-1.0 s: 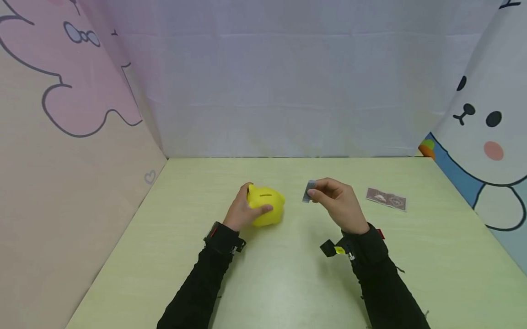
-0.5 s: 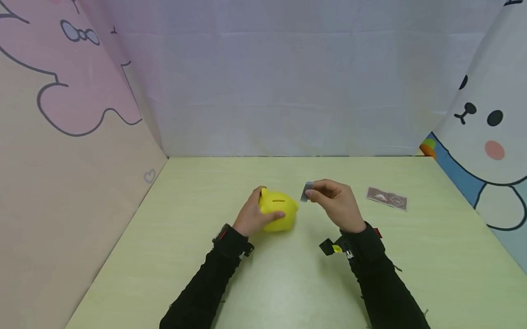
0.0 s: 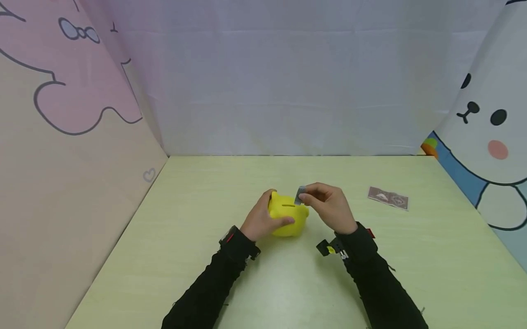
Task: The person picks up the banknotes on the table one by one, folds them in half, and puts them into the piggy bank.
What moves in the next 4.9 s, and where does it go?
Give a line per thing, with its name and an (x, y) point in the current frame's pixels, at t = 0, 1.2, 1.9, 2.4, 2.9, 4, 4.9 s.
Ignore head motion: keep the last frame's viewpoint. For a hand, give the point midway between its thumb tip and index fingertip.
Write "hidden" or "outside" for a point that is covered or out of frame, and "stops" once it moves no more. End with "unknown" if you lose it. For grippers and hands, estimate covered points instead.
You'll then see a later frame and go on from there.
folded blue-gray banknote: (300, 196) (293, 201) (291, 202) (291, 202) (292, 204) stops
right hand: (299, 196) (293, 201) (290, 205) (290, 202) (292, 200) (293, 206) (292, 210)

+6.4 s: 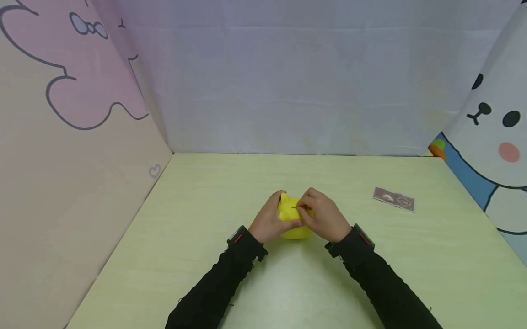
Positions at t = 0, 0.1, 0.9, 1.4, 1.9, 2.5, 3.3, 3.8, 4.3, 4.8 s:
pinkish-brown banknote: (394, 199) (394, 199) (394, 199) (394, 199) (394, 199) (390, 199) (391, 201) (388, 197) (374, 190) (334, 186)
right hand: (296, 210) (297, 211) (360, 180) (405, 178) (415, 198) (411, 207) (412, 203) (407, 196) (388, 186) (353, 183)

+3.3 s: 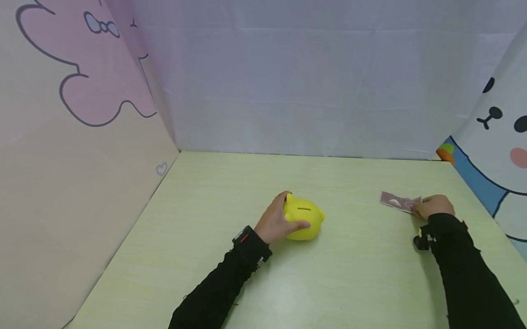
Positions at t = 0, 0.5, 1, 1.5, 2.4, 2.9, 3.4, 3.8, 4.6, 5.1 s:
pinkish-brown banknote: (400, 203) (398, 199) (385, 191) (347, 186) (314, 181) stops
left hand: (300, 210) (301, 210) (300, 210) (300, 210) (303, 211) (299, 201) (288, 183) (283, 182) (287, 184) (289, 183)
right hand: (419, 207) (414, 199) (395, 189) (359, 185) (325, 186) stops

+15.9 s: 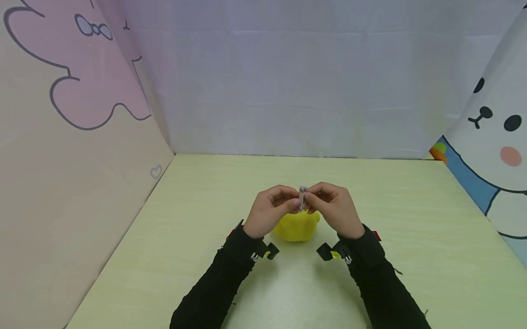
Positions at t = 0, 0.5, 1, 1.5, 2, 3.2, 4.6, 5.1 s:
left hand: (299, 199) (299, 200) (299, 200) (298, 200) (299, 201) (301, 204) (290, 195) (292, 207)

